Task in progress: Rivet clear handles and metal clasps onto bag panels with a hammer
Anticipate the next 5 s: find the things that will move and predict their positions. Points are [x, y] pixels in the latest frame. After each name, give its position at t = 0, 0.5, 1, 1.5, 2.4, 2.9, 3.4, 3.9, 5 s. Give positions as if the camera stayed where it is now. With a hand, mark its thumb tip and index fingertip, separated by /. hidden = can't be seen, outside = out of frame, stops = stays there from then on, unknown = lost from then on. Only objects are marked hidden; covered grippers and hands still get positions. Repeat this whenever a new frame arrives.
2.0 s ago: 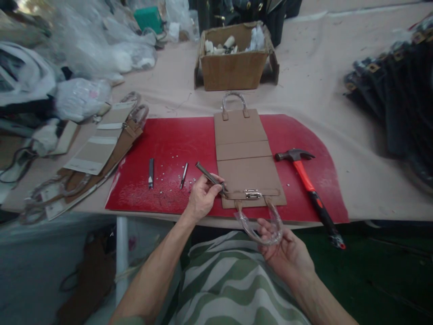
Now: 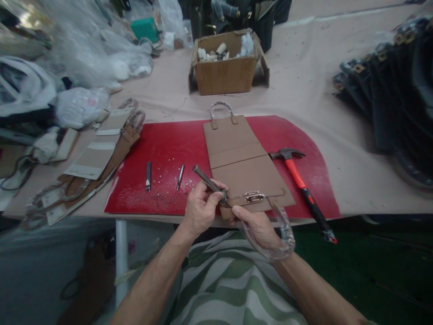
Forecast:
claw hammer with orange and black handle: [302, 185] [302, 185] [302, 185] [302, 185] [302, 187] [297, 188] [307, 176] hidden [306, 185]
two-pronged silver metal punch: [209, 182] [212, 183] [213, 185] [217, 187] [221, 190] [222, 190] [223, 189] [225, 189] [219, 205]
left hand: [222, 192]/[222, 187] [223, 193]/[223, 188] [220, 195]/[224, 189] [220, 194]/[224, 189] [223, 199]/[228, 194] [223, 199]/[228, 194] [223, 200]/[229, 195] stops
right hand: [233, 206]/[230, 203] [234, 209]/[232, 208] [231, 208]/[231, 213] [234, 213]/[227, 212] [298, 190]/[303, 188] [288, 190]/[290, 189] [296, 175]/[299, 190] unknown

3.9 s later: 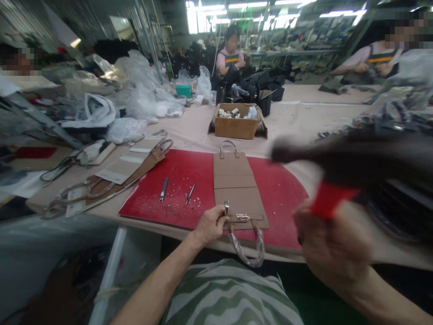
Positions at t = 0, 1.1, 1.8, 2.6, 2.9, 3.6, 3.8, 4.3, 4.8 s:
tan bag panel with handles: [237, 189] [236, 188] [239, 188] [232, 188] [232, 188] [232, 190] [231, 189] [227, 189] [226, 187]
two-pronged silver metal punch: [227, 209] [219, 222] [234, 194] [231, 196] [232, 198] [233, 196] [235, 198] [238, 202] [242, 210]
left hand: [224, 219]/[229, 215] [223, 221]/[228, 216] [245, 201]/[245, 200] [242, 204]/[242, 203] [242, 206]/[243, 204] [242, 205]/[244, 203] [243, 207]/[246, 205] [243, 210]/[248, 207] [244, 217]/[250, 212]

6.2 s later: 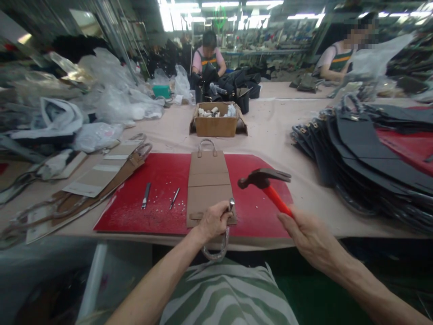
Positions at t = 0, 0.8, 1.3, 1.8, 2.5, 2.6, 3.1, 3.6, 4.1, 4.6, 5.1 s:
claw hammer with orange and black handle: [284, 209] [275, 209] stops
two-pronged silver metal punch: [231, 205] [188, 179] [167, 192] stops
dark flat steel punch: [146, 195] [146, 195] [146, 195] [146, 195] [146, 195] [146, 195] [146, 195] [150, 192] [184, 192] [202, 203] [206, 210]
left hand: [229, 215]/[233, 212] [195, 183]/[196, 189] [185, 204]/[185, 203] [197, 219]/[199, 221] [198, 222]/[207, 221] [202, 221]/[211, 219] [159, 192]/[160, 191] [153, 197]/[147, 200] [189, 195]/[185, 189] [206, 206]/[204, 202] [209, 211]/[206, 209]
right hand: [278, 216]/[286, 227] [232, 224]/[231, 212] [226, 216]/[226, 216] [225, 216]/[223, 217] [234, 213]/[227, 214] [237, 210]/[230, 210] [237, 212]/[230, 210] [237, 213]/[230, 212] [237, 212]/[229, 211] [237, 212]/[230, 210] [241, 219]/[232, 217]

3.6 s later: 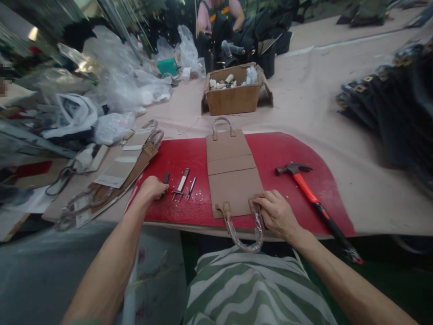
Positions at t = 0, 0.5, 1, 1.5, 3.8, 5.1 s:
dark flat steel punch: [166, 182] [200, 184] [221, 194] [226, 201] [225, 208] [225, 212]
left hand: [171, 187]/[165, 190] [205, 187]/[201, 179] [225, 198]/[224, 193] [229, 204]/[226, 201] [228, 209]/[223, 202] [230, 214]/[223, 208]
right hand: [264, 205]/[254, 204] [263, 205]/[254, 203] [263, 204]/[254, 202] [269, 213]/[257, 210] unknown

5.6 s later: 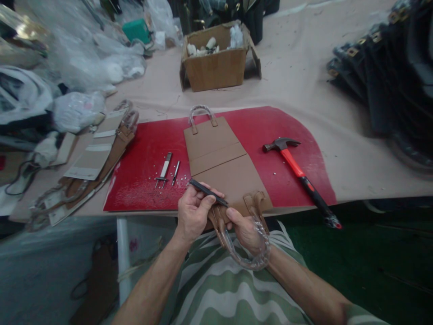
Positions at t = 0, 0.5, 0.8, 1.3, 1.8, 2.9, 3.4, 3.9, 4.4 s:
tan bag panel with handles: [223, 165] [223, 163] [221, 166] [221, 162] [221, 163] [222, 153] stops
claw hammer with orange and black handle: [300, 174] [300, 174] [300, 174] [300, 174] [300, 174] [300, 174] [300, 174] [301, 174] [317, 164]
dark flat steel punch: [209, 192] [211, 195] [214, 200] [208, 193] [212, 193] [217, 171] [221, 179] [222, 182] [224, 183]
left hand: [215, 194]/[209, 190] [217, 200]/[216, 194] [221, 206]/[221, 201] [216, 197]/[211, 192] [221, 195]/[214, 191] [221, 176]/[221, 172] [222, 184]/[225, 180] [225, 188]/[228, 183] [225, 190]/[229, 185]
right hand: [228, 208]/[228, 227] [226, 212]/[227, 228] [225, 212]/[227, 229] [226, 209]/[225, 225] [225, 208]/[226, 224] [215, 198]/[214, 198] [248, 228]/[246, 235] [300, 177]/[303, 178] [298, 169]/[306, 179]

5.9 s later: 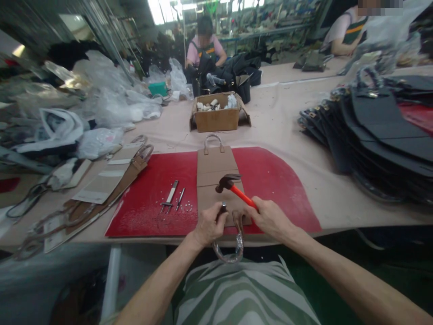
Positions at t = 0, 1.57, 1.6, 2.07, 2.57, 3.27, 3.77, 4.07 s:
claw hammer with orange and black handle: [252, 203] [244, 201] [244, 201] [261, 198] [255, 197] [249, 196] [242, 194] [243, 196]
dark flat steel punch: [223, 209] [214, 210] [215, 210] [217, 210] [219, 210] [217, 210] [184, 185] [181, 187]
left hand: [225, 213]/[228, 209] [217, 213]/[220, 209] [217, 213]/[220, 210] [220, 216]/[222, 212] [220, 215]/[222, 212] [219, 213]/[221, 210] [185, 188]/[183, 191] [179, 192]/[176, 191]
right hand: [247, 205]/[253, 211] [235, 206]/[243, 206] [236, 206]/[244, 206] [255, 199]/[262, 212] unknown

